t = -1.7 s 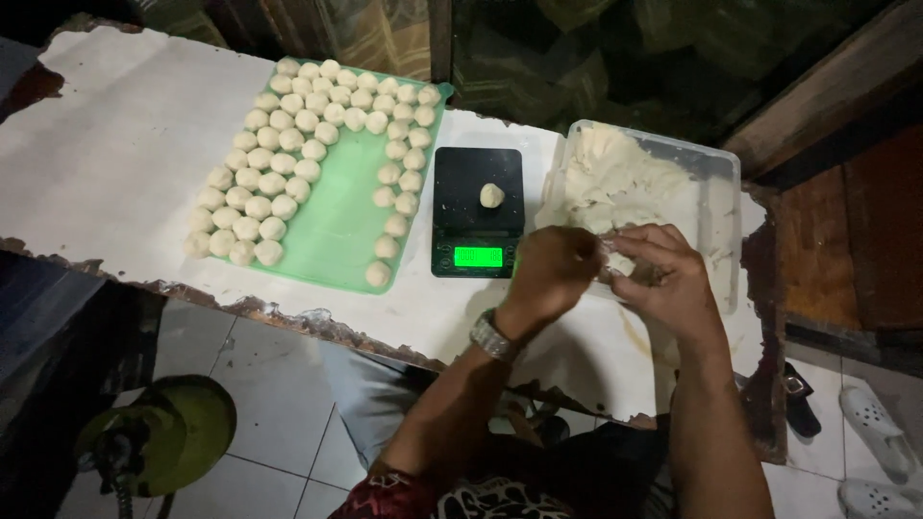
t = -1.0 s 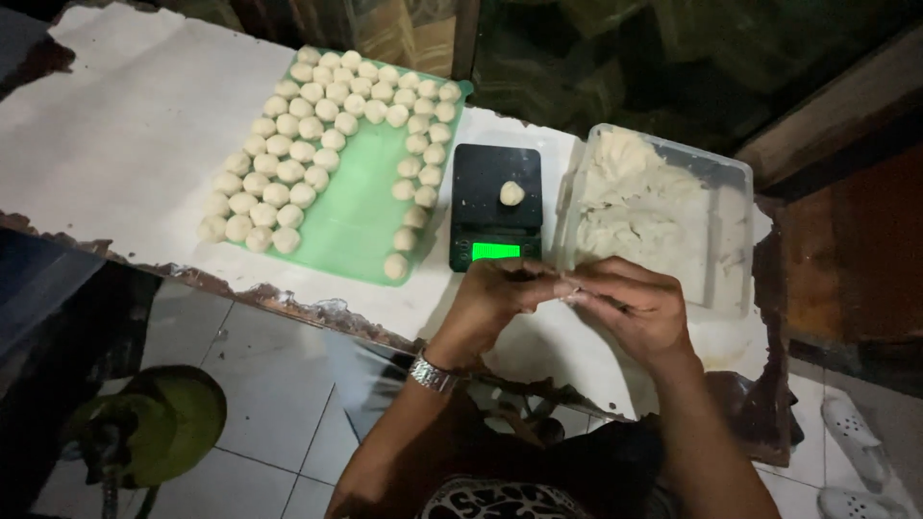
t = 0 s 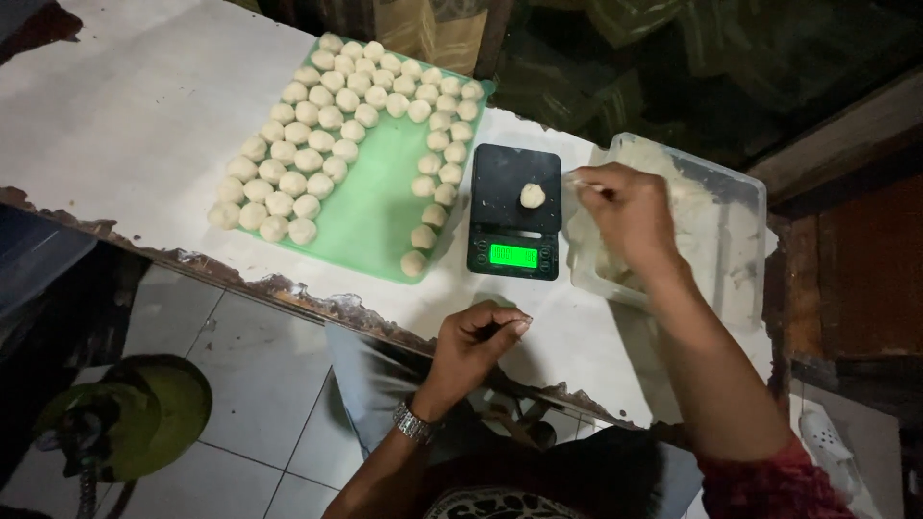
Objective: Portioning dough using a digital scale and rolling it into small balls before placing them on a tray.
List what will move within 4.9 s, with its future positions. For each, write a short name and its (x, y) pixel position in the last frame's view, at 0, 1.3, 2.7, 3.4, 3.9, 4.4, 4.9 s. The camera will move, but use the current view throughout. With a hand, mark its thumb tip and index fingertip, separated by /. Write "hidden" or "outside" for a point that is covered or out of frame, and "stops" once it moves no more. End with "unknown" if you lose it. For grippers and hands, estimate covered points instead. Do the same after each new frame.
left hand: (528, 320)/(529, 318) (523, 323)/(525, 323) (521, 333)/(520, 328) (523, 335)/(522, 329) (508, 321)/(514, 327) (528, 318)/(522, 334) (540, 222)/(550, 191)
right hand: (576, 189)/(571, 176) (624, 274)/(624, 267) (557, 191)/(545, 176) (548, 189)/(539, 182) (577, 188)/(569, 172) (671, 261)/(673, 251) (634, 325)/(633, 321)

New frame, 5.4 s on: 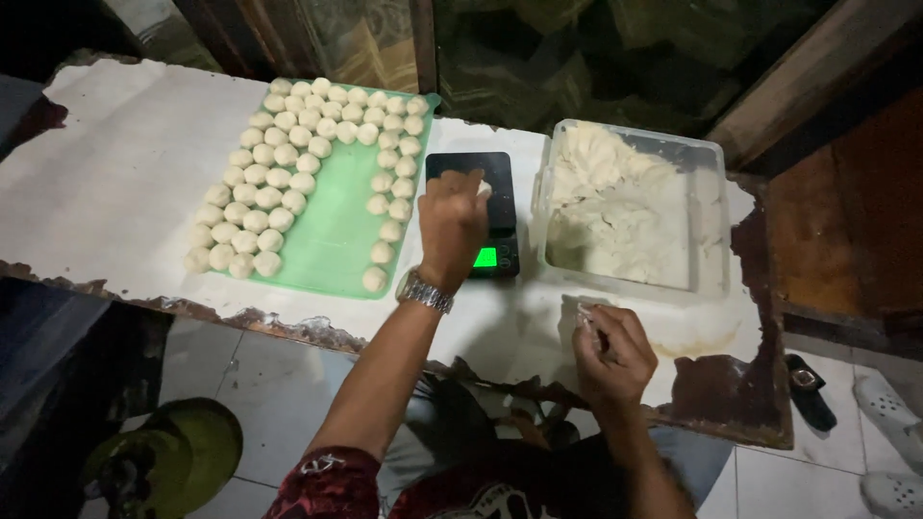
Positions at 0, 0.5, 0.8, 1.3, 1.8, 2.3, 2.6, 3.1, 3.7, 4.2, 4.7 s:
small dough ball: (482, 189) (548, 344) (537, 340) (582, 321) (577, 314) (587, 302) (562, 302) (575, 307) (568, 294) (575, 311) (579, 322)
left hand: (487, 194)/(479, 176) (541, 334)/(544, 325) (516, 359)/(498, 313) (569, 310)/(560, 298) (579, 332)/(576, 312) (564, 316)/(579, 338) (558, 295)/(572, 319) (562, 303)/(566, 299) (563, 291)/(584, 298) (568, 307)/(571, 301) (562, 317)/(574, 315)
right hand: (584, 320)/(579, 312) (544, 350)/(550, 315) (536, 343)/(533, 325) (594, 318)/(583, 314) (586, 314)/(597, 319) (590, 311)/(608, 297) (556, 340)/(573, 300) (585, 315)/(597, 298) (581, 331)/(572, 309) (590, 325)/(598, 307) (585, 335)/(600, 322)

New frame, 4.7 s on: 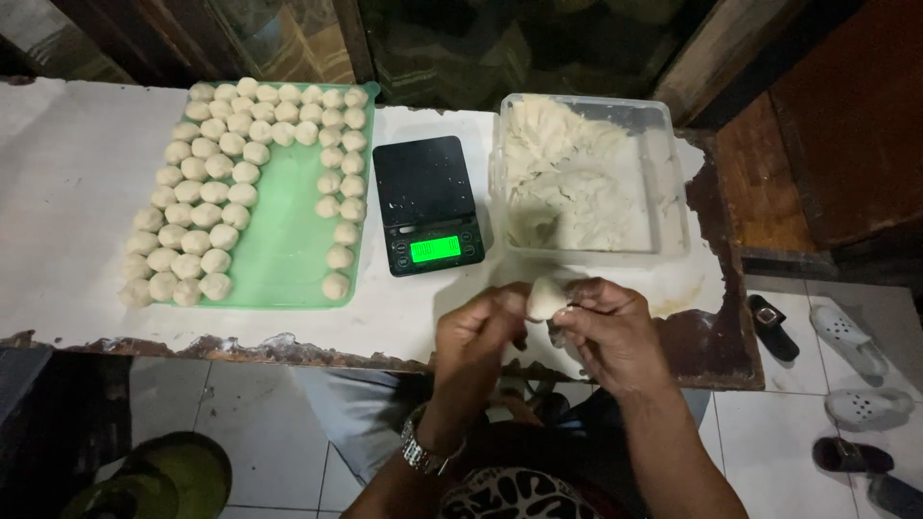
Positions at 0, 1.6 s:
left hand: (525, 300)/(538, 296) (486, 291)/(492, 261)
right hand: (553, 312)/(566, 297) (483, 299)/(476, 226)

